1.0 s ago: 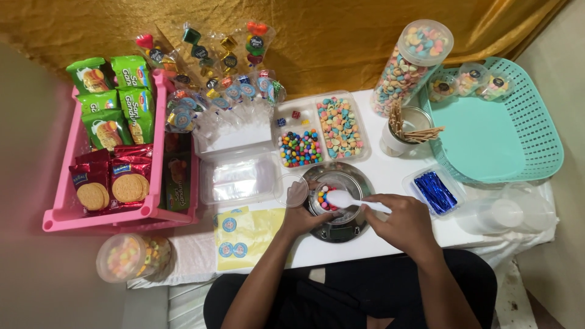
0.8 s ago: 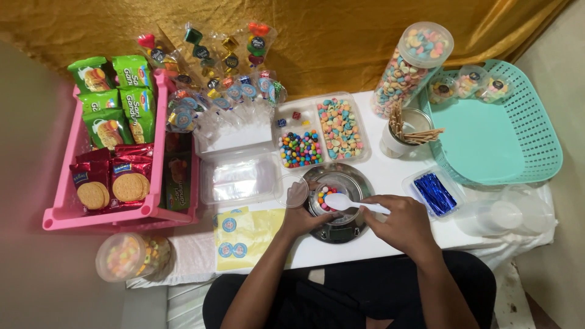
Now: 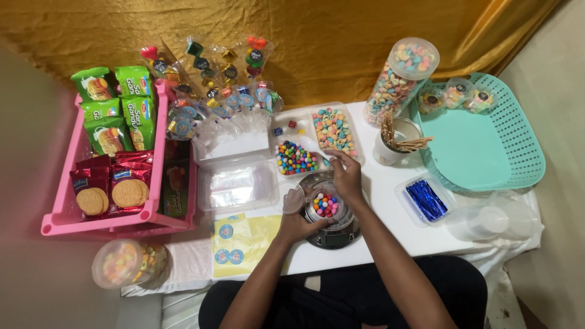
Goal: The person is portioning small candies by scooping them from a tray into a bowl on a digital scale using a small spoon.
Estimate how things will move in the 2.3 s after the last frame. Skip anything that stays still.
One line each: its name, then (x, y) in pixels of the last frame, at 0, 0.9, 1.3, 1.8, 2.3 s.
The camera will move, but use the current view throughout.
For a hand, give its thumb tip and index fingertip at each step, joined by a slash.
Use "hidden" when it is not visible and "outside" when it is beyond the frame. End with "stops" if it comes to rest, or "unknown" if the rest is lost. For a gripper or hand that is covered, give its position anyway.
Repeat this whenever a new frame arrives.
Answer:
right hand: (333, 162)/(325, 153) (333, 169)/(329, 165) (332, 166)/(326, 164) (323, 162)/(316, 161) (331, 161)/(330, 157)

